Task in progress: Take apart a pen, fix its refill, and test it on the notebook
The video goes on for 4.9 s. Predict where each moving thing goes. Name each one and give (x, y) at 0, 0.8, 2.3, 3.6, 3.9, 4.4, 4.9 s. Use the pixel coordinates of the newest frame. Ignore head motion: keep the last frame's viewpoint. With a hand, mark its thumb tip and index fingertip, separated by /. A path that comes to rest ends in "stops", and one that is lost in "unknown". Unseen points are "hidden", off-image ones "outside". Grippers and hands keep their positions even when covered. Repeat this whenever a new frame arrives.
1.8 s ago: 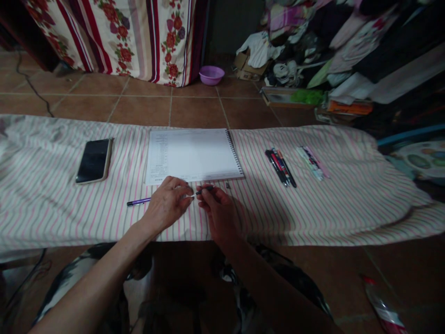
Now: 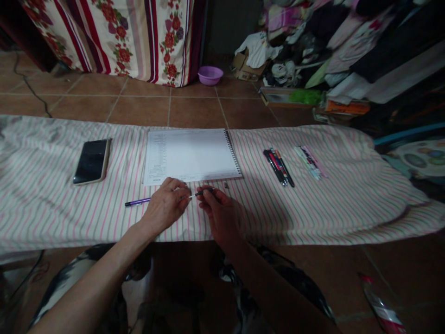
left hand: (189, 197)/(191, 197) (187, 197)/(190, 197) (178, 185)/(182, 185) (192, 196)/(192, 193) (189, 196)/(189, 194) (191, 195)/(188, 195) (194, 194)/(189, 195)

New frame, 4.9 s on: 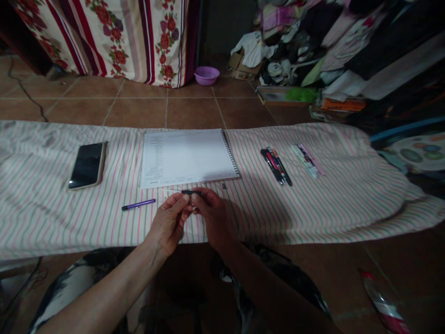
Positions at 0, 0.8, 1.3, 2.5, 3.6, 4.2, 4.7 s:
black pen section with thin white refill: (188, 192) (192, 188) (189, 190) (194, 191) (198, 190) (195, 188) (189, 191)
left hand: (191, 196)/(186, 197) (192, 196)/(188, 194) (194, 197)/(192, 201) (164, 181)/(165, 187) (152, 177)/(152, 181) (147, 175)/(148, 178) (148, 178)/(149, 180)
right hand: (192, 194)/(193, 192) (199, 189)/(198, 190) (194, 191)/(195, 189) (196, 194)/(196, 190) (201, 187)/(204, 190) (198, 185)/(202, 189) (194, 185)/(197, 191)

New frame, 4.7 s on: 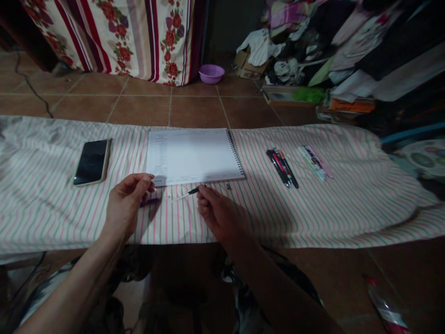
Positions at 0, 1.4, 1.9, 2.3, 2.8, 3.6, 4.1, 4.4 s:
left hand: (153, 176)/(153, 179) (173, 189)/(173, 190) (174, 191)/(175, 191) (173, 189)/(174, 189) (167, 188)/(169, 188) (176, 194)/(178, 193) stops

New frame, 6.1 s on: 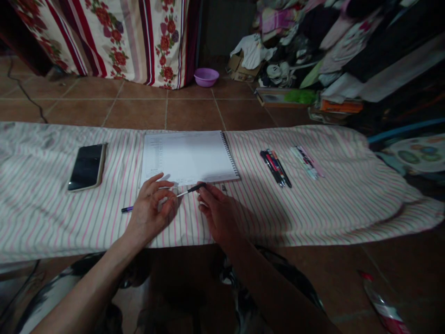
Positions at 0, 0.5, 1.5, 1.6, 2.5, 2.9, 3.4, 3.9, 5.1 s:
left hand: (172, 196)/(175, 199) (171, 197)/(175, 199) (171, 198)/(175, 201) (171, 198)/(175, 202) (171, 199)/(176, 202) (171, 198)/(176, 202) (171, 198)/(175, 201) (175, 196)/(175, 189) (195, 192)/(191, 194)

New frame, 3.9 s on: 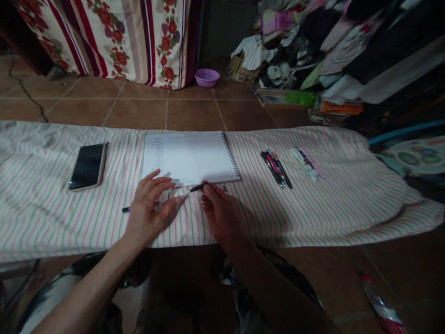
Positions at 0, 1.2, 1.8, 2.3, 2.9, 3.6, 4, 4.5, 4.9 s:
black pen section with thin white refill: (195, 188) (190, 190) (184, 190) stops
left hand: (176, 196)/(176, 189) (196, 192)/(192, 194) (192, 190)/(186, 196) (192, 190)/(184, 196) (194, 191)/(185, 197) (195, 191)/(188, 199) (195, 191)/(187, 199) (196, 190)/(190, 192) (196, 190)/(190, 189)
right hand: (205, 185)/(204, 185) (199, 189)/(198, 187) (194, 192)/(193, 189) (194, 191)/(195, 190) stops

